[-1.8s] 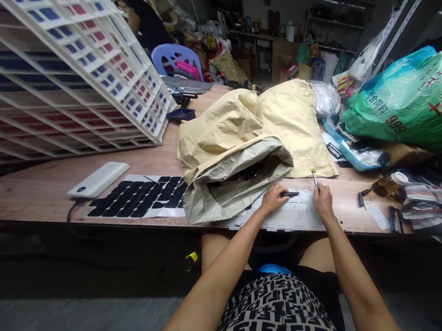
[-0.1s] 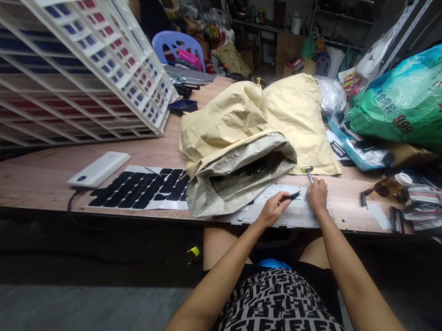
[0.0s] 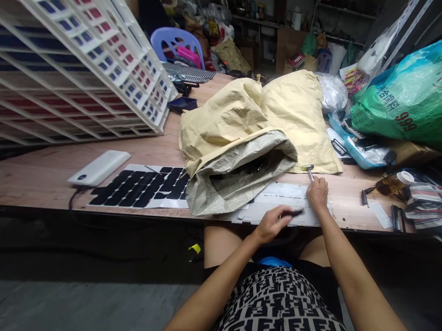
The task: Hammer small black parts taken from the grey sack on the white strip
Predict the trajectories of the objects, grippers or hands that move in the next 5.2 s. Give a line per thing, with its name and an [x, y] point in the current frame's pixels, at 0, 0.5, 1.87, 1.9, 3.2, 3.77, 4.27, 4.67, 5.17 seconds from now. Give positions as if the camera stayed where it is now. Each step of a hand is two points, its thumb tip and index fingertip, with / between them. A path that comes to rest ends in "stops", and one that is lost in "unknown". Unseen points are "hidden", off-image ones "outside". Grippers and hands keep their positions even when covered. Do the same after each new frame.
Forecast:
small metal hammer with yellow tip: [311, 176] [311, 175] [311, 175] [311, 176] [303, 183] [309, 176] stops
slim black part: hidden hidden [287, 193] [287, 193] [287, 191] [291, 226] hidden hidden hidden
left hand: [290, 218]/[294, 214] [278, 240]/[278, 236] [288, 196]/[289, 192] [288, 196]/[289, 191] [289, 194]/[290, 190] [289, 225]/[293, 222] [282, 241]/[281, 237] [256, 170]/[256, 167] [268, 184]/[268, 179]
right hand: [314, 184]/[313, 179] [313, 184]/[313, 178] [314, 184]/[312, 179] [314, 184]/[312, 179] [308, 195]/[305, 188] [312, 184]/[312, 179] stops

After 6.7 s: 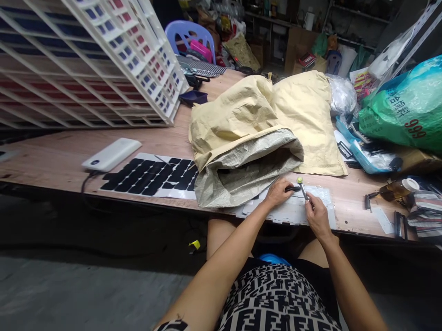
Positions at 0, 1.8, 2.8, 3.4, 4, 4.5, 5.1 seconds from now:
small metal hammer with yellow tip: [304, 192] [312, 176] [321, 182] [309, 197] [308, 190] [313, 177] [313, 177]
left hand: [292, 191]/[294, 187] [249, 167]/[248, 162] [295, 194]/[296, 190] [296, 191]/[297, 189] [294, 192]/[297, 188] [295, 203]/[298, 197] unknown
right hand: [308, 200]/[305, 191] [313, 186]/[315, 180] [322, 192]/[320, 184] [313, 207]/[309, 198] [311, 198]/[308, 190] [315, 185]/[315, 179] [316, 186]/[316, 180]

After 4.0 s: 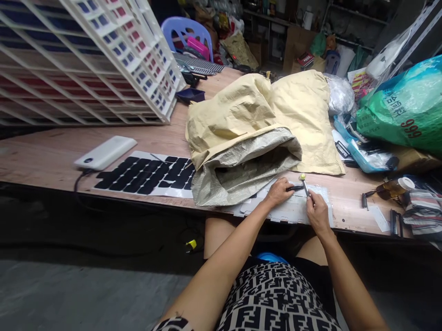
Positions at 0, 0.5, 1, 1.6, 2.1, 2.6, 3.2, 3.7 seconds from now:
small metal hammer with yellow tip: [306, 188] [312, 177] [311, 176] [311, 175] [310, 176] [311, 176] [309, 194] [309, 194]
slim black part: hidden hidden hidden hidden [273, 175] [297, 191] stops
left hand: [293, 191]/[296, 187] [294, 202]/[296, 196] unknown
right hand: [309, 197]/[306, 189] [314, 184]/[314, 178] [314, 185]/[314, 179] [314, 186]/[313, 179] [313, 186]/[313, 180] [313, 186]/[313, 180] [313, 203]/[311, 196] [312, 204]/[308, 196]

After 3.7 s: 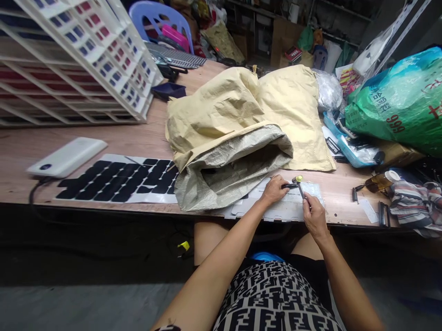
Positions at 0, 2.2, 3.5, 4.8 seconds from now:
small metal hammer with yellow tip: [302, 191] [304, 169] [299, 189] [304, 173]
slim black part: hidden hidden [286, 184] [289, 224]
left hand: [287, 188]/[290, 185] [255, 156]/[251, 150] [284, 186]/[286, 184] [281, 227]/[283, 220]
right hand: [304, 200]/[301, 193] [306, 178]/[308, 173] [302, 198]/[299, 190] [307, 182]/[308, 178]

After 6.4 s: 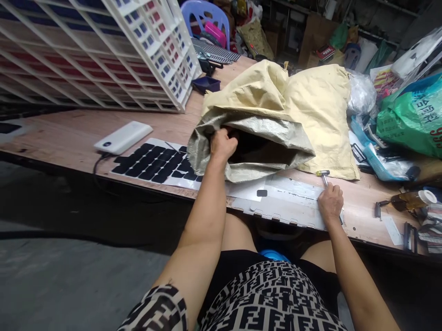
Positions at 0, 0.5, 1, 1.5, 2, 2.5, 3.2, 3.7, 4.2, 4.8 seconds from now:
small metal hammer with yellow tip: [325, 180] [324, 181] [324, 182] [325, 182] [321, 198] [306, 210] [313, 190] [317, 183] stops
yellow and grey woven sack: [249, 123] [252, 132] stops
slim black part: hidden hidden hidden [298, 199] [293, 199] [290, 199] [293, 197] [296, 238] hidden hidden
left hand: [239, 138]/[237, 133] [241, 164]/[238, 158] [240, 169]/[242, 163] [298, 203]/[302, 198] [291, 202]/[293, 196] [290, 201]/[293, 198] [291, 201]/[293, 197] [291, 235]/[295, 231] unknown
right hand: [327, 191]/[328, 186] [326, 192]/[327, 187] [326, 192]/[328, 187] [326, 192]/[328, 187] [323, 208]/[320, 199] [308, 221]/[306, 211] [315, 201]/[313, 193] [320, 193]/[321, 189] stops

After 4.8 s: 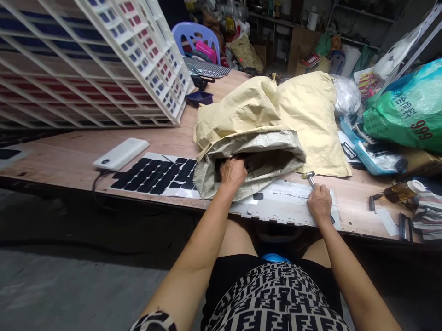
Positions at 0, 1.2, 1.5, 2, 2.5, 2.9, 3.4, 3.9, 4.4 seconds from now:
small metal hammer with yellow tip: [311, 182] [314, 186] [307, 203] [297, 207] [316, 181] stops
slim black part: hidden [291, 199] [290, 199] [287, 197] [291, 197] [297, 244] hidden hidden hidden
left hand: [242, 167]/[244, 164] [288, 202]/[290, 198] [288, 202]/[291, 198] [289, 201]/[290, 198] [288, 201]/[290, 197] [289, 241]/[294, 236] [281, 236]/[282, 234] [237, 174]/[237, 171] [269, 182]/[268, 178]
right hand: [315, 191]/[315, 187] [317, 194]/[315, 188] [310, 214]/[307, 205] [302, 218]/[297, 209] [320, 189]/[319, 184] stops

